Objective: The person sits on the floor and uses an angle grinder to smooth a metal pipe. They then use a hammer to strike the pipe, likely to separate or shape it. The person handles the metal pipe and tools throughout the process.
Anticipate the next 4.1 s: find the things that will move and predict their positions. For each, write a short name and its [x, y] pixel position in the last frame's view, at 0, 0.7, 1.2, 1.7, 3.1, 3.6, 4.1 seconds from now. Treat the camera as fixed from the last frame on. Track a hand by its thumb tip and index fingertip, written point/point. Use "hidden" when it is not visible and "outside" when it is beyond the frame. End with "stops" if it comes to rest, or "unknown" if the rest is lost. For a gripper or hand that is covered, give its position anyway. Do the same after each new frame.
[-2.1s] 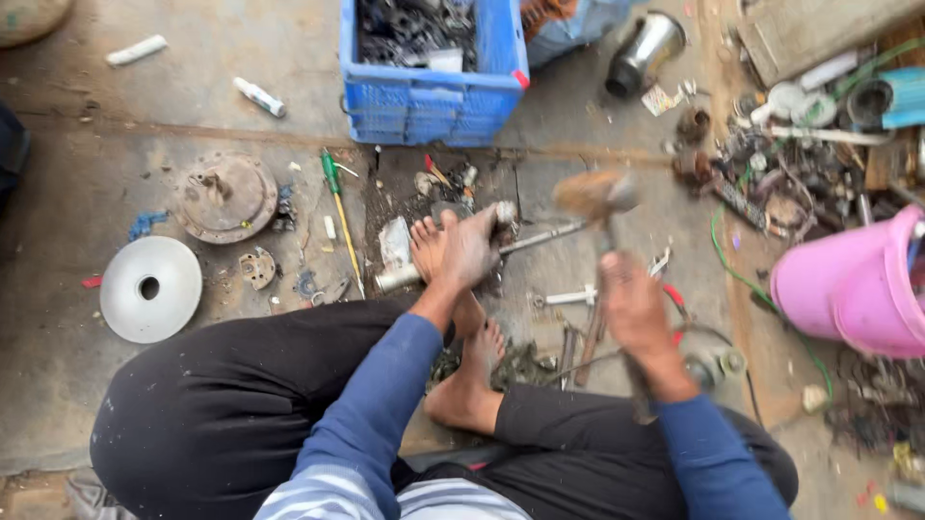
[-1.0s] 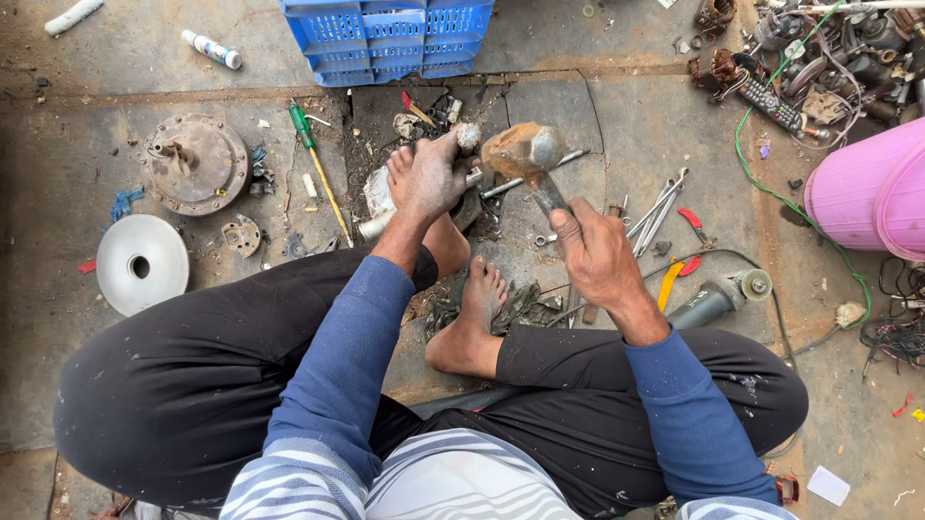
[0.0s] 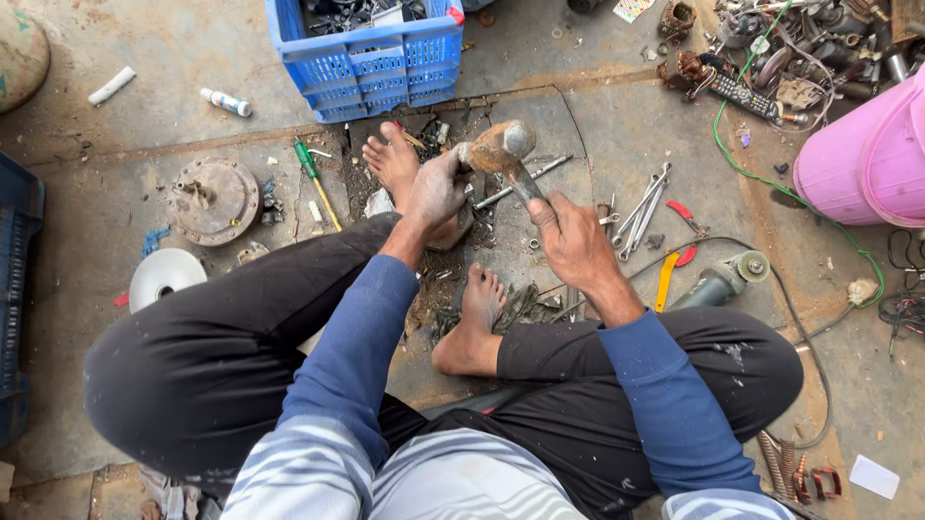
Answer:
rusty sledge hammer: [523, 181] [575, 120] [577, 116] [508, 169] [549, 131] [727, 132] [719, 112]
right hand: [533, 200]/[541, 221] [552, 149]/[549, 159] [580, 142]/[576, 175] [520, 188]/[531, 212] [534, 154]/[534, 162] [667, 134]/[628, 141] [689, 166]/[658, 158]

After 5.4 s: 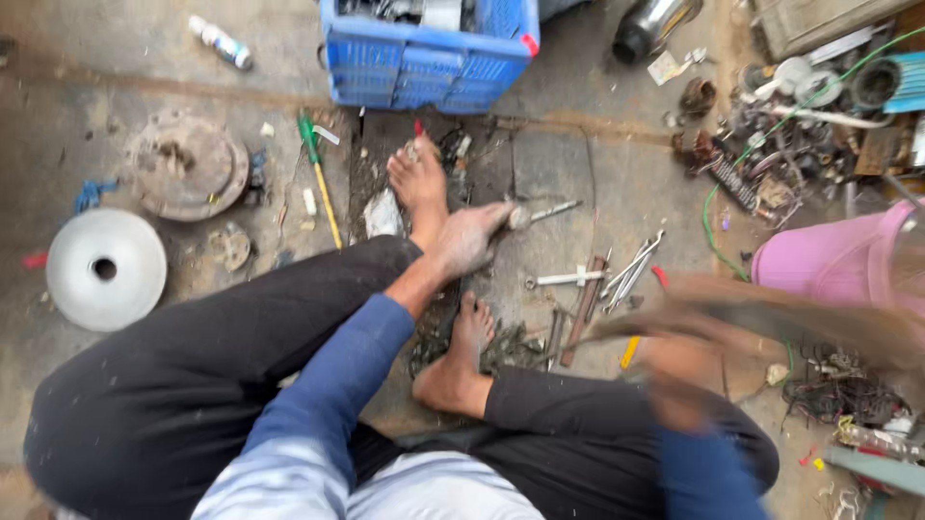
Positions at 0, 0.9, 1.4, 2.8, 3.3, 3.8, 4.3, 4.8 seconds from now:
rusty sledge hammer: [752, 315] [590, 294] [582, 289] [885, 393] [813, 374] [653, 269] [585, 283] [655, 329]
steel chisel: [516, 218] [493, 191] [505, 209] [519, 217] [512, 235] [505, 224] [518, 228] [498, 192]
left hand: [494, 230]/[509, 203] [503, 211]/[495, 193] [535, 210]/[514, 220] [524, 224]/[520, 220] [519, 232]/[516, 230] [519, 234]/[515, 233] [521, 225]/[522, 219] [515, 196]/[500, 207]
right hand: [577, 271]/[576, 274] [595, 307]/[573, 330] [587, 302]/[569, 326] [615, 312]/[611, 303] [628, 315]/[609, 325] [602, 328]/[592, 329] [577, 322]/[565, 336] [661, 356]/[619, 351]

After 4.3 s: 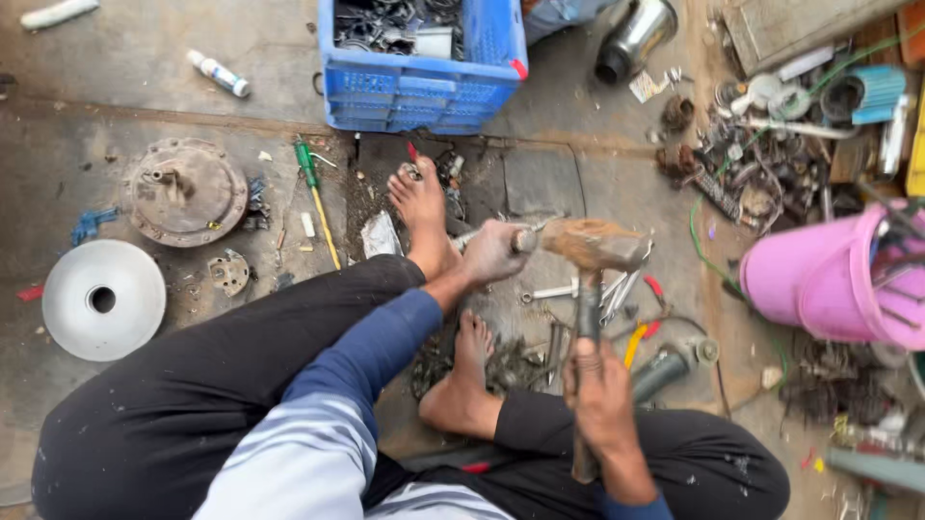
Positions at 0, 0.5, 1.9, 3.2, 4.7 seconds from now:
rusty sledge hammer: [590, 300] [662, 351] [656, 312] [570, 316] [609, 324]
steel chisel: [523, 241] [505, 205] [540, 242] [503, 221] [497, 214]
left hand: [527, 239]/[528, 233] [522, 209]/[507, 220] [536, 255]/[538, 247] [517, 228]/[511, 234] [516, 221]/[500, 229]
right hand: [582, 339]/[567, 352] [668, 378]/[624, 371] [535, 333]/[538, 334] [549, 342]/[543, 351] [615, 348]/[582, 344]

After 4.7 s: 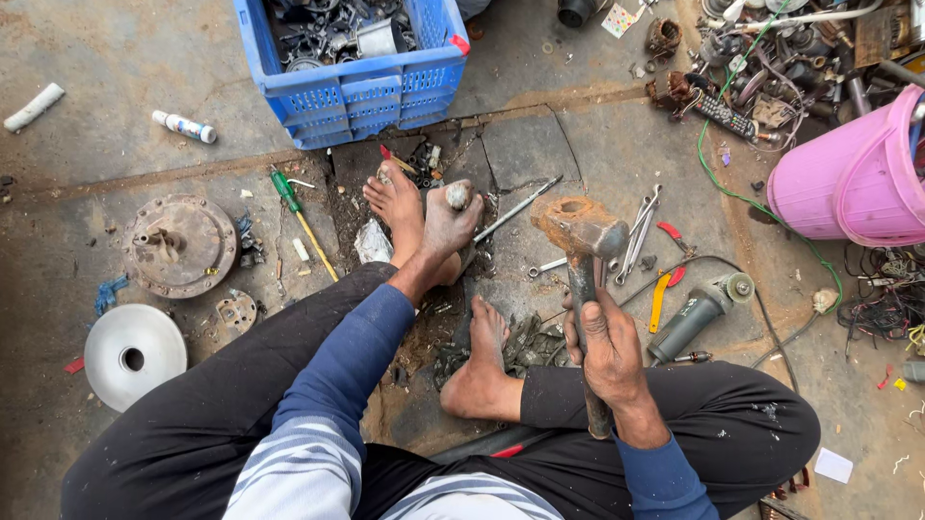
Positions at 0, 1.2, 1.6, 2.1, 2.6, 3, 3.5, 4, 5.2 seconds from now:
rusty sledge hammer: [582, 282] [855, 304] [557, 274] [547, 271] [729, 321] [866, 381] [821, 336] [597, 285] [616, 271]
steel chisel: [458, 196] [475, 210] [477, 221] [492, 228] [498, 237] [500, 237] [494, 246] [487, 234] [471, 194]
left hand: [480, 198]/[466, 211] [488, 219]/[478, 223] [491, 223]/[486, 225] [497, 234]/[498, 225] [502, 240]/[498, 238] [505, 242]/[505, 237] [498, 242]/[496, 237] [495, 238]/[489, 237] [486, 202]/[475, 206]
right hand: [590, 305]/[564, 308] [901, 327]/[794, 310] [561, 281]/[550, 296] [564, 292]/[563, 299] [611, 326]/[592, 345] [460, 334]/[465, 309] [716, 300]/[674, 320] [597, 336]/[575, 336] [641, 319]/[607, 313]

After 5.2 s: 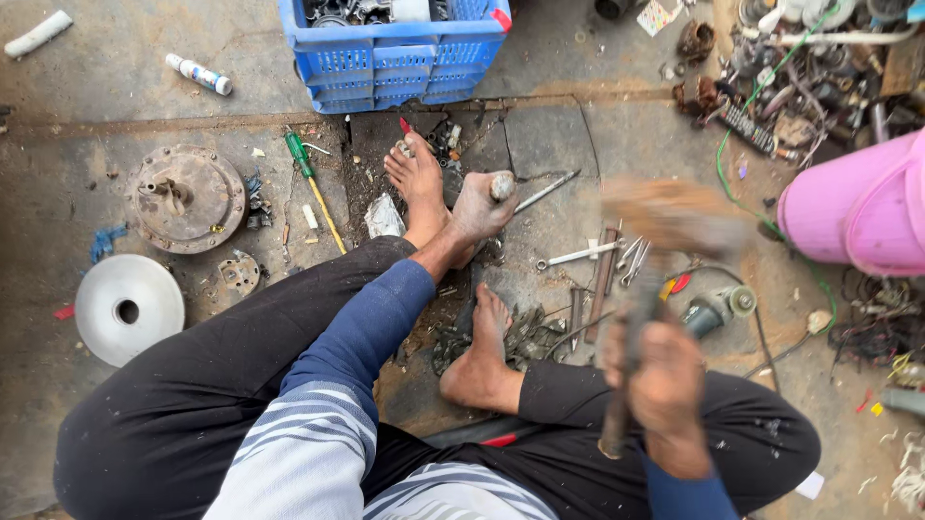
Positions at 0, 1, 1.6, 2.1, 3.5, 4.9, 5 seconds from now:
rusty sledge hammer: [650, 282] [571, 263] [584, 263] [678, 262] [638, 311] [625, 317] [621, 318]
steel chisel: [500, 188] [503, 197] [501, 201] [514, 201] [460, 168] [468, 160] [458, 164]
left hand: [514, 197]/[502, 200] [510, 212]/[501, 213] [509, 215]/[501, 215] [518, 212]/[511, 211] [484, 178]/[476, 180] [500, 176]/[480, 184] [493, 175]/[474, 185]
right hand: [672, 333]/[634, 322] [546, 316]/[539, 297] [529, 296]/[522, 286] [571, 292]/[564, 288] [603, 351]/[610, 365] [604, 345]/[603, 356] [600, 347]/[601, 359]

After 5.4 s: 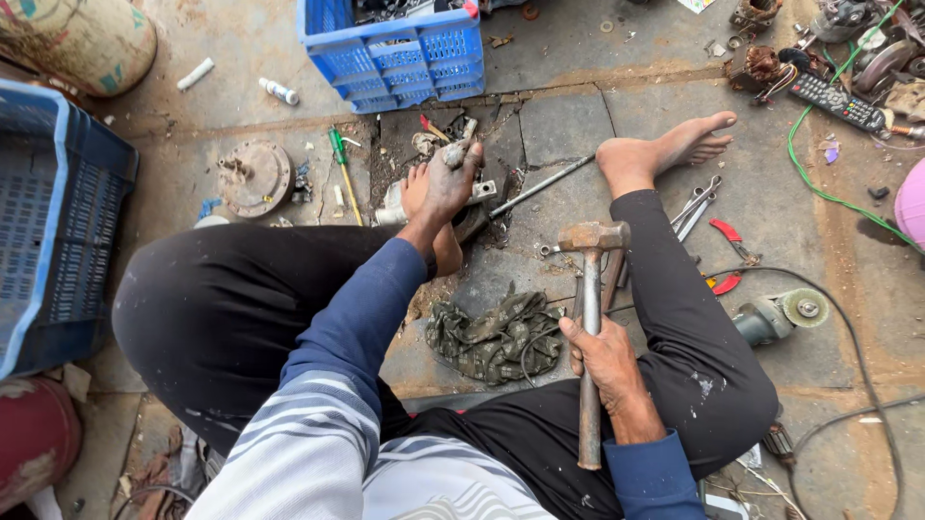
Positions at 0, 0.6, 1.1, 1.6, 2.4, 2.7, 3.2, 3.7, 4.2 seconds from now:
rusty sledge hammer: [591, 293] [593, 293] [592, 291] [582, 281] [516, 216] [501, 209] [494, 218] [532, 215] [563, 268]
steel chisel: [454, 156] [456, 158] [456, 160] [465, 159] [485, 177] [491, 181] [492, 178] [498, 214] [509, 261]
left hand: [482, 144]/[479, 162] [487, 150]/[483, 168] [489, 153]/[484, 171] [507, 154]/[483, 175] [508, 178]/[505, 168] [502, 182]/[495, 178] [509, 180]/[499, 178] [508, 217]/[505, 210] [520, 264]/[517, 262]
right hand: [562, 319]/[576, 336] [561, 316]/[574, 333] [562, 315]/[574, 332] [551, 315]/[564, 329] [491, 255]/[516, 251] [479, 250]/[496, 255] [492, 243]/[499, 263] [536, 237]/[520, 257] [551, 263]/[549, 272]

